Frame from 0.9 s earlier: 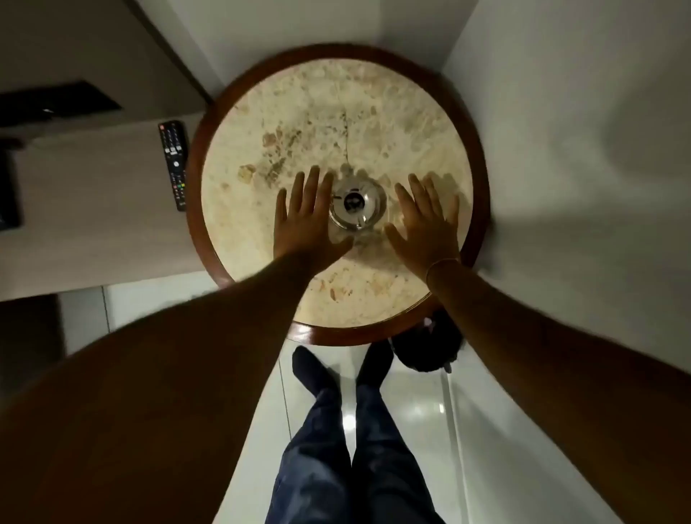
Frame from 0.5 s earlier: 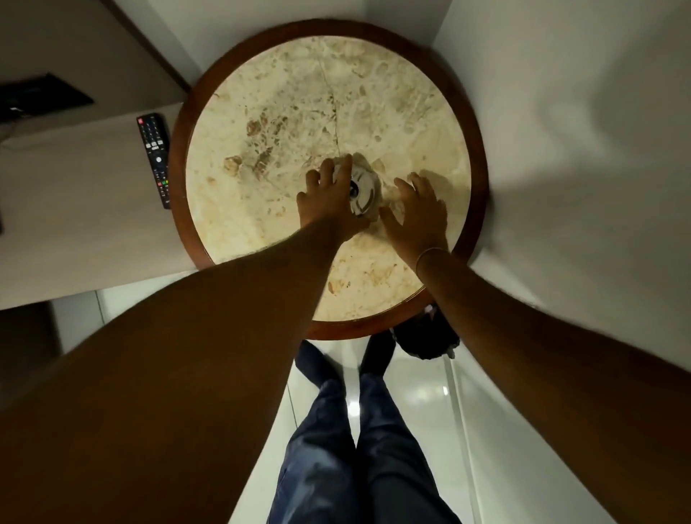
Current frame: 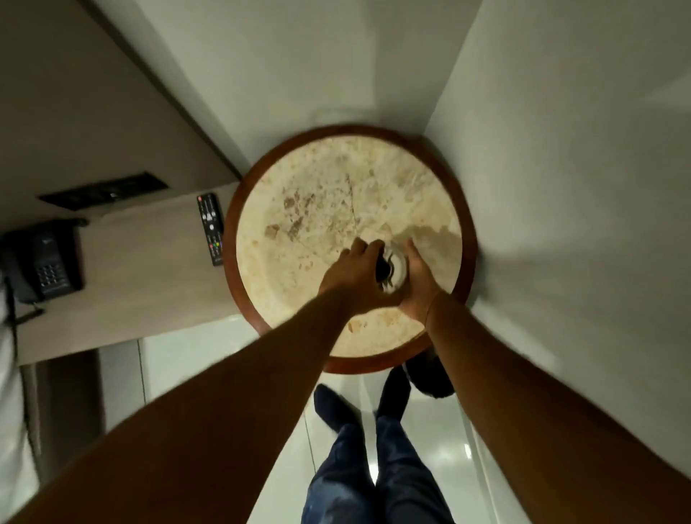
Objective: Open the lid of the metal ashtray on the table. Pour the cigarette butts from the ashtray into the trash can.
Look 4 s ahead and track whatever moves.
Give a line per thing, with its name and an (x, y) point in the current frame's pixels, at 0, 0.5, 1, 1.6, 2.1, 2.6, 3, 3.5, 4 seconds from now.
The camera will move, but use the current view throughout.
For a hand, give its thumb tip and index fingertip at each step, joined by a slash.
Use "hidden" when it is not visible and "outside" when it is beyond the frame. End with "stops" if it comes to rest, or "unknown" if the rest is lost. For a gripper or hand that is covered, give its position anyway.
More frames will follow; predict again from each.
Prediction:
ring-shaped metal ashtray lid: (385, 269) (400, 252) (405, 233) (346, 197) (378, 298) (371, 315) (367, 317) (360, 317) (350, 320)
round metal ashtray bowl: (388, 271) (402, 254) (404, 233) (451, 229) (486, 353) (468, 372) (468, 367) (476, 368) (470, 361)
left hand: (404, 295)/(378, 240) (410, 289)/(385, 214) (435, 267)/(394, 177) (394, 220)/(318, 150) (397, 324)/(368, 268) (388, 338)/(364, 287) (387, 338)/(358, 289) (381, 338)/(350, 289) (371, 339)/(338, 292)
right hand: (405, 240)/(368, 252) (400, 230)/(367, 242) (415, 197)/(377, 206) (489, 190)/(411, 211) (506, 332)/(470, 331) (472, 352)/(469, 352) (448, 367)/(477, 352) (456, 369)/(481, 354) (448, 363)/(469, 351)

